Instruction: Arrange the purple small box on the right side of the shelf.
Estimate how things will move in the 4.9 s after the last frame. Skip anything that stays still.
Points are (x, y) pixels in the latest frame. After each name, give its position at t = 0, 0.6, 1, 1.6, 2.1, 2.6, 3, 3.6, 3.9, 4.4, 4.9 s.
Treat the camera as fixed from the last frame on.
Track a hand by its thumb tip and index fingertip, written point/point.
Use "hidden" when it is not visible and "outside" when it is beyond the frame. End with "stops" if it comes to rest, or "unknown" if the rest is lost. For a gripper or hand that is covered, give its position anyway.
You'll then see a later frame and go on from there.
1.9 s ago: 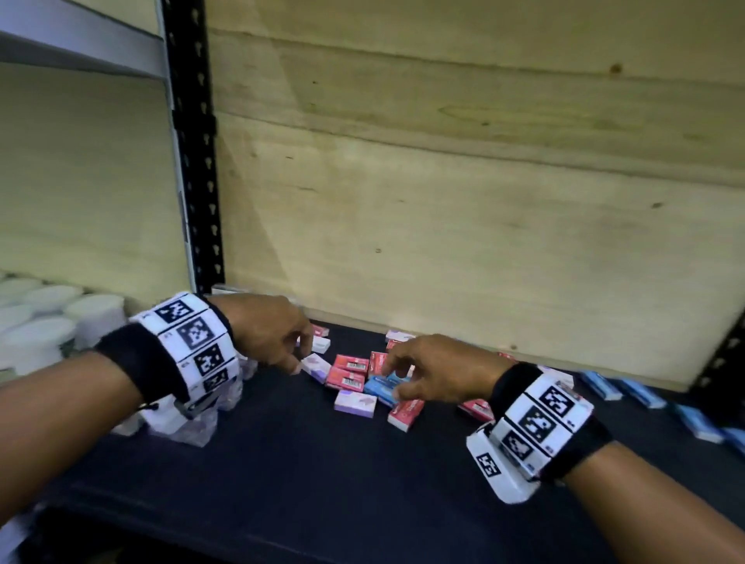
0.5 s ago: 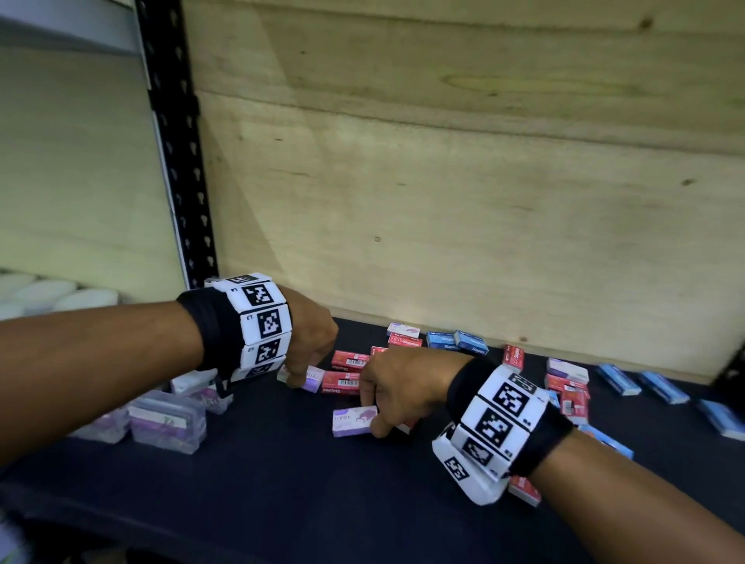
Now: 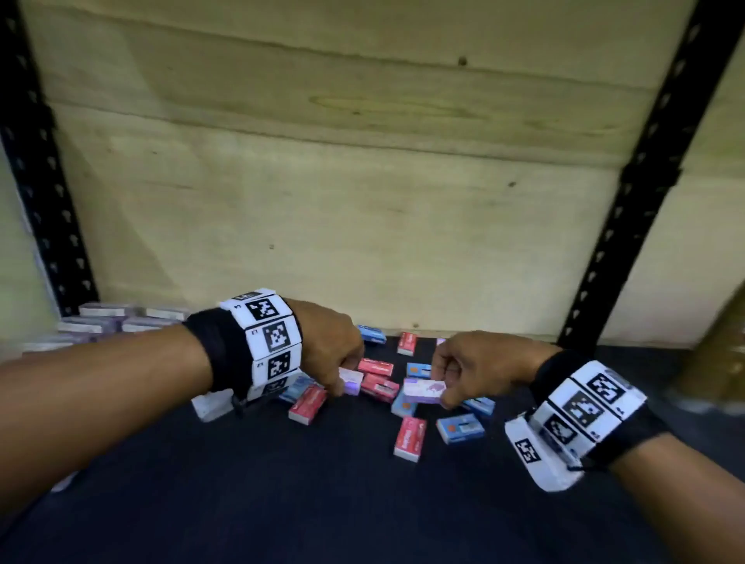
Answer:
purple and white small box: (350, 380) (548, 429) (561, 424) (574, 414) (576, 413) (566, 411) stops
purple and white small box: (424, 390) (601, 404) (603, 398) (593, 392) (588, 389) (595, 391) stops
purple and white small box: (305, 331) (305, 331) (305, 331) (305, 331) (305, 331) (305, 331) (305, 331) (305, 331) (305, 331) (303, 332) (275, 340)
left hand: (344, 390)/(344, 366) (555, 436)/(530, 415) (569, 428)/(547, 406) (565, 425)/(557, 400) (577, 404)/(551, 387) (519, 370)/(508, 345) (334, 329)/(328, 316) (240, 330)/(244, 326) (280, 325)/(298, 320) (276, 329)/(320, 323) (254, 346)/(282, 325)
right hand: (441, 406)/(437, 385) (610, 421)/(635, 416) (612, 414)/(639, 412) (599, 409)/(629, 406) (596, 407)/(628, 399) (592, 398)/(614, 401) (453, 341)/(476, 343) (333, 371)/(336, 358) (341, 376)/(343, 365) stops

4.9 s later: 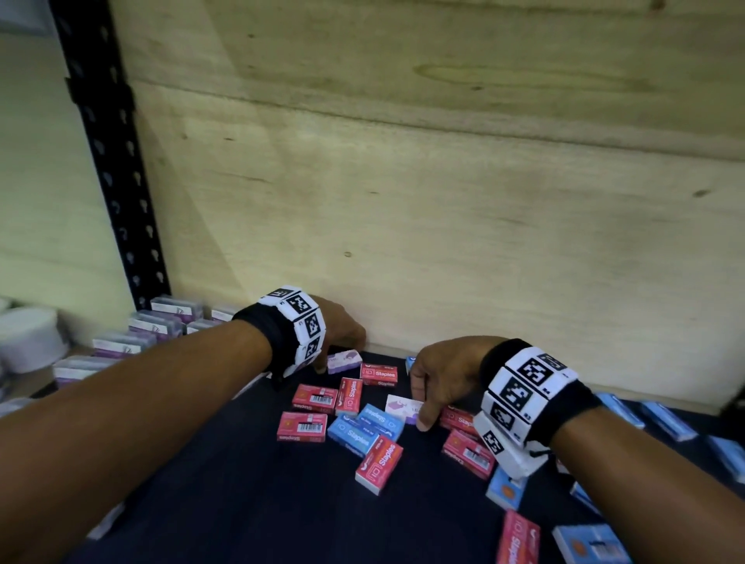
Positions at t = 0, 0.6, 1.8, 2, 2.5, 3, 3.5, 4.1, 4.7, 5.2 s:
purple and white small box: (404, 408) (573, 403) outside outside outside outside stops
purple and white small box: (343, 361) (474, 412) outside outside outside (740, 499) stops
left hand: (320, 369)/(353, 344) (476, 437)/(449, 385) outside/(697, 474) (740, 504)/(682, 464) (743, 505)/(701, 459) (728, 483)/(685, 448) (496, 374)/(481, 354) (268, 338)/(272, 333) (218, 308)/(222, 298) (244, 333)/(257, 326)
right hand: (420, 429)/(420, 406) (589, 418)/(596, 402) outside outside outside outside (639, 430)/(708, 455) (450, 366)/(451, 357) (269, 381)/(310, 360) (280, 384)/(311, 363)

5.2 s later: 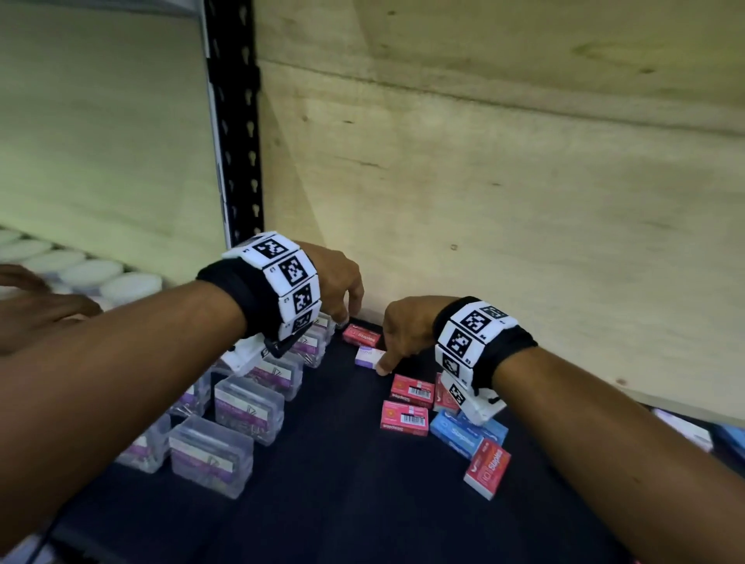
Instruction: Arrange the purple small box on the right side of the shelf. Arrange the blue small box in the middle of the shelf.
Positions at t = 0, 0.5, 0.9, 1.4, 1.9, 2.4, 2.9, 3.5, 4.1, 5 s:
purple and white small box: (370, 357) (529, 369) outside outside hidden hidden hidden hidden hidden hidden
purple and white small box: (682, 428) (682, 428) (682, 428) (682, 428) (682, 428) (694, 428) outside outside hidden hidden
blue small box: (519, 373) (519, 373) (519, 373) (519, 373) (519, 373) (519, 373) (519, 373) (519, 373) (519, 373) (556, 371)
blue small box: (554, 378) (554, 378) (554, 378) (554, 378) (554, 378) (554, 378) (554, 378) (554, 378) (550, 376) (713, 417)
red staples box: (473, 373) (473, 373) hidden hidden hidden hidden hidden (489, 379) (481, 377) (481, 377)
left hand: (348, 318)/(356, 312) (452, 377)/(449, 360) (535, 427)/(539, 400) (530, 439)/(541, 408) (531, 440)/(542, 410) (530, 437)/(542, 408) (529, 436)/(542, 407) (498, 386)/(494, 356) (440, 356)/(438, 339) (542, 379)/(524, 355)
right hand: (376, 372)/(402, 354) (535, 376)/(557, 368) outside outside (729, 435)/(728, 426) (705, 443)/(704, 431) outside outside (558, 394)/(557, 370) (715, 435)/(722, 411)

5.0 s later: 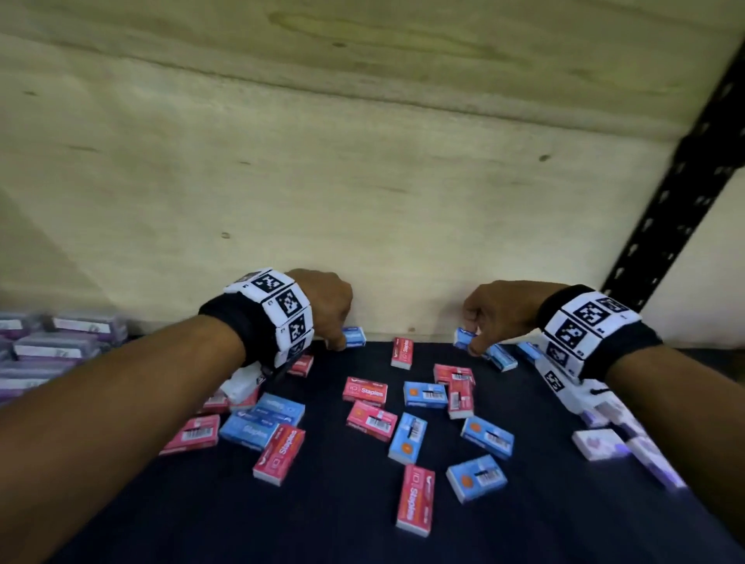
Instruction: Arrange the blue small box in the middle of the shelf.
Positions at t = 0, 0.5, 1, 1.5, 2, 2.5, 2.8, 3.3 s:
blue small box: (352, 336) (457, 348) (454, 353) stops
blue small box: (468, 340) (518, 390) stops
blue small box: (249, 431) (249, 431) (249, 431) (249, 431) (256, 428) (256, 422) (319, 385) (543, 545)
blue small box: (279, 409) (279, 409) (279, 409) (279, 409) (272, 408) (293, 391) (407, 359) (583, 474)
left hand: (342, 347)/(328, 328) (446, 357)/(429, 335) (430, 341)/(405, 325) (226, 369)/(227, 354) (227, 438)/(250, 406) (235, 433)/(244, 409) (299, 400)/(302, 372) outside/(519, 517)
right hand: (466, 353)/(473, 333) (508, 395)/(540, 387) (481, 362)/(522, 359) (319, 389)/(332, 376) (286, 420)/(296, 402) (309, 404)/(313, 385) (420, 369)/(421, 348) (603, 497)/(609, 466)

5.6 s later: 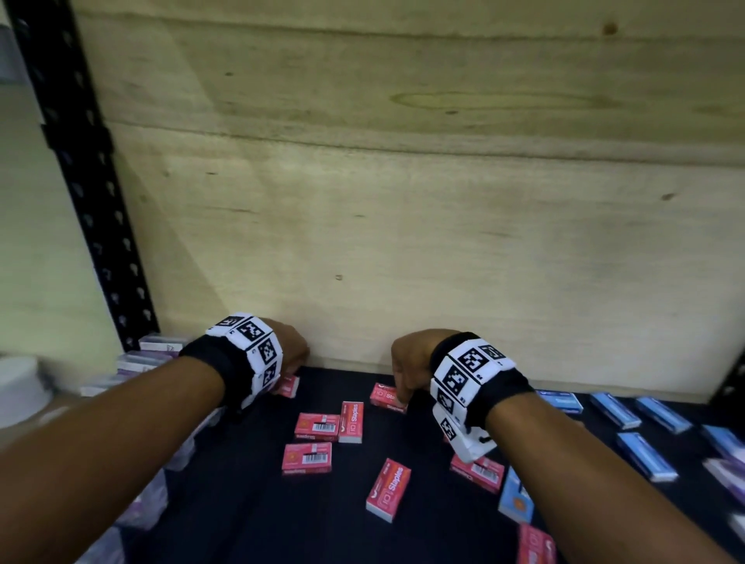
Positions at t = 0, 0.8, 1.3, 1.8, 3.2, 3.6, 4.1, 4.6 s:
red staples box: (285, 386) (329, 375) stops
red staples box: (388, 398) (375, 378) (371, 376) (371, 375) (369, 384) stops
red staples box: (318, 426) (318, 426) (318, 426) (318, 426) (324, 415) (324, 413) (328, 394) (327, 396)
red staples box: (352, 421) (352, 421) (352, 421) (352, 421) (387, 409) (411, 410) (385, 403) (377, 401)
left hand: (273, 380)/(284, 373) (318, 370)/(320, 358) (311, 368)/(318, 358) (311, 375)/(315, 355) (314, 402)/(316, 401) (317, 410)/(307, 402) (301, 391)/(297, 385) (305, 384)/(307, 381)
right hand: (401, 399)/(409, 387) (392, 377)/(394, 362) (394, 382)/(396, 370) (393, 378)/(392, 362) (389, 435)/(383, 400) (423, 411)/(417, 401) (400, 406)/(408, 391) (393, 403)/(409, 398)

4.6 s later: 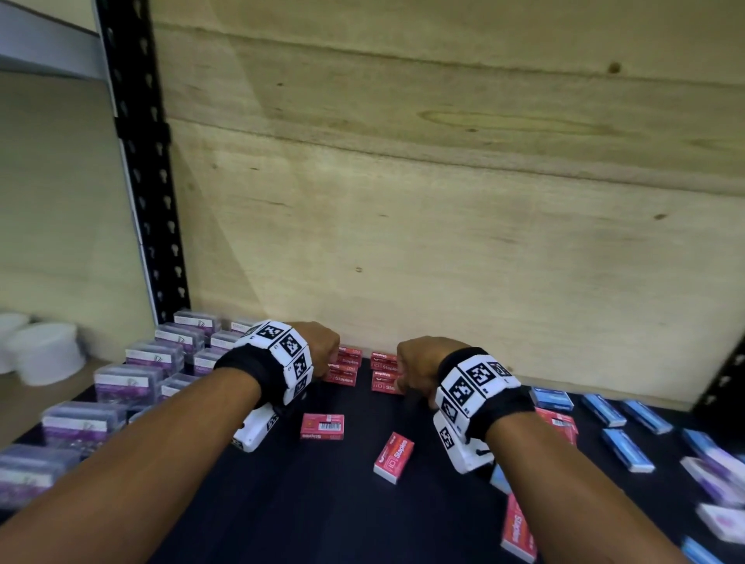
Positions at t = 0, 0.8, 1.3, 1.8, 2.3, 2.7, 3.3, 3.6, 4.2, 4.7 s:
red staples box: (322, 426) (322, 426) (322, 426) (327, 424) (334, 397) (333, 391) (340, 392) (341, 389) (342, 389) hidden
red staples box: (393, 457) (393, 457) (393, 457) (391, 456) (389, 407) (381, 397) (379, 396) (382, 397) (384, 397) hidden
left hand: (323, 362)/(325, 360) (324, 364)/(328, 363) (329, 410)/(325, 399) (311, 439)/(318, 412) (329, 390)/(332, 384) (327, 386)/(327, 382) (333, 387)/(332, 379) (335, 383)/(335, 375) (339, 396)/(336, 365) (416, 430)/(408, 416)
right hand: (401, 385)/(415, 382) (396, 380)/(408, 371) (400, 409)/(408, 401) (408, 468)/(386, 443) (397, 413)/(396, 399) (392, 401)/(392, 388) (395, 405)/(392, 391) (396, 405)/(394, 390) (397, 416)/(392, 380) (493, 426)/(489, 409)

